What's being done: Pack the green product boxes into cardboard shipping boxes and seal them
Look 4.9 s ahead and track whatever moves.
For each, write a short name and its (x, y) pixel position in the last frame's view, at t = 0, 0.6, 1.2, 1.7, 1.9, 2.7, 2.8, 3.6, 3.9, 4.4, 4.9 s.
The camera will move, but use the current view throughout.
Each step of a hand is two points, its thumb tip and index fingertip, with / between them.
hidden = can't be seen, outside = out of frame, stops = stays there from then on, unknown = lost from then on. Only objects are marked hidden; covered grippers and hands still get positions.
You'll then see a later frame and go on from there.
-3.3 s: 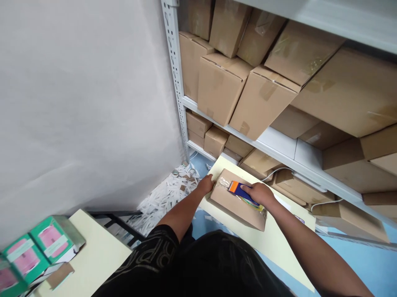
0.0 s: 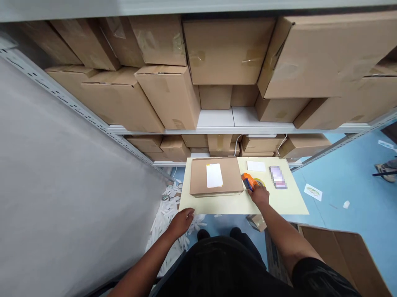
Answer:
small brown cardboard shipping box: (216, 177) (216, 177) (216, 177) (216, 177) (212, 174) (216, 186) (217, 184) (222, 177) (212, 180) (216, 177) (212, 185)
orange and blue tape dispenser: hidden (262, 205) (252, 221) (240, 219) (238, 218) (242, 195) (241, 191) (240, 219) (244, 199) (241, 228) (244, 196)
left hand: (193, 215)/(196, 212) (261, 185)/(257, 192) (249, 179)/(245, 177) (237, 181)/(241, 176) (235, 165)/(235, 160) (216, 219)/(219, 197) (221, 216)/(222, 190) (240, 201)/(230, 181) (222, 211)/(229, 191) (235, 199)/(232, 180) (211, 221)/(219, 196)

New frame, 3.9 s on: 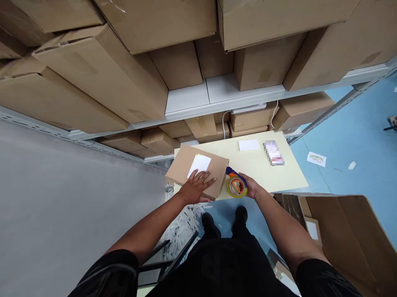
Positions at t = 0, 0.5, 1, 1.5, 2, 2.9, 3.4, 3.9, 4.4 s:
small brown cardboard shipping box: (197, 171) (200, 167) (199, 175) (196, 177) (202, 163) (196, 166) (192, 167) (193, 169) (195, 174)
orange and blue tape dispenser: (236, 183) (235, 213) (236, 180) (239, 176) (233, 213) (226, 201) (229, 194) (233, 220) (226, 215)
left hand: (211, 202)/(216, 179) (224, 186)/(219, 167) (199, 213)/(205, 187) (199, 211)/(210, 202) (224, 190)/(224, 176) (217, 199)/(219, 177) (196, 201)/(210, 186) (221, 192)/(221, 171) (226, 189)/(223, 170)
right hand: (238, 174)/(232, 179) (240, 201)/(232, 204) (240, 171)/(234, 175) (241, 167)/(236, 171) (237, 197)/(230, 201) (232, 190)/(225, 192) (231, 183)/(226, 187) (237, 204)/(232, 211) (216, 203)/(222, 204)

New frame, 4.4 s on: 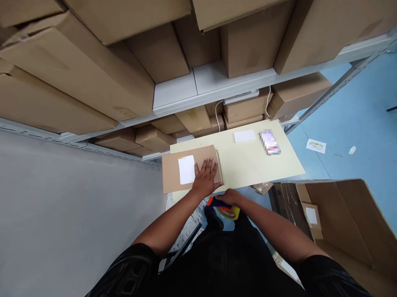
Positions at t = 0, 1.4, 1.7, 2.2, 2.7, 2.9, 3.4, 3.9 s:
orange and blue tape dispenser: (223, 207) (184, 91) (182, 90) (186, 86) stops
left hand: (221, 182)/(217, 163) (170, 197)/(158, 182) (171, 197)/(165, 180) (169, 196)/(166, 181) (165, 175)/(171, 175) (168, 168)/(168, 165) (232, 140)/(235, 140) (238, 139)/(240, 138)
right hand: (212, 196)/(219, 197) (180, 97)/(189, 92) (175, 94)/(182, 83) (219, 173)/(218, 173) (213, 153)/(215, 162) (219, 152)/(219, 159) (256, 170)/(255, 175) (267, 171)/(263, 175)

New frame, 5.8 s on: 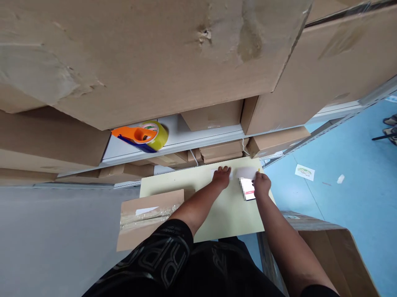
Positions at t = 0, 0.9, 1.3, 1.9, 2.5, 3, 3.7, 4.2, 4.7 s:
white shipping label: (246, 172) (197, 193) (136, 205) (113, 222) (127, 215) (133, 215) (137, 218) (136, 220) (129, 228)
left hand: (226, 178)/(231, 168) (142, 221)/(151, 222) (43, 269)/(70, 259) outside outside outside outside outside (49, 295)/(65, 288)
right hand: (257, 169)/(255, 176) (193, 211)/(190, 208) (48, 291)/(73, 261) outside outside/(55, 291) outside/(73, 281) outside/(79, 281) outside/(82, 278) outside/(64, 286)

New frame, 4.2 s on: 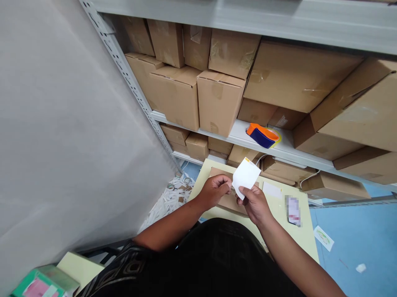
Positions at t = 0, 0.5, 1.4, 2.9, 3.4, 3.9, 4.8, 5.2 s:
small brown cardboard shipping box: (231, 198) (231, 198) (231, 198) (224, 190) (256, 193) (312, 250) outside outside
white shipping label: (246, 177) (232, 181) (239, 170) (231, 188) (273, 197) (360, 281) outside hidden
left hand: (232, 185)/(230, 187) (228, 184)/(228, 187) (179, 185)/(179, 190) (217, 187)/(209, 176) (250, 191)/(247, 173) (328, 245)/(330, 224) outside (307, 248)/(303, 244)
right hand: (239, 186)/(238, 187) (230, 186)/(228, 185) (249, 181)/(249, 182) (256, 199)/(255, 200) (308, 218)/(300, 214) outside outside outside

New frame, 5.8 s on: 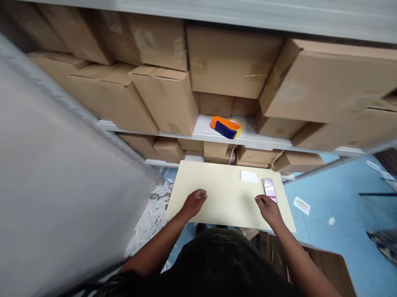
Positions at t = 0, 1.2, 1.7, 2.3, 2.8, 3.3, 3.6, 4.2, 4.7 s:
green product box: hidden outside outside outside outside outside (174, 242) (222, 196) (224, 197)
left hand: (206, 195)/(208, 194) outside outside outside unknown
right hand: (257, 197)/(256, 200) (150, 292)/(158, 278) outside outside outside outside (163, 269)/(177, 250) (222, 206)/(224, 197) (227, 207)/(228, 190)

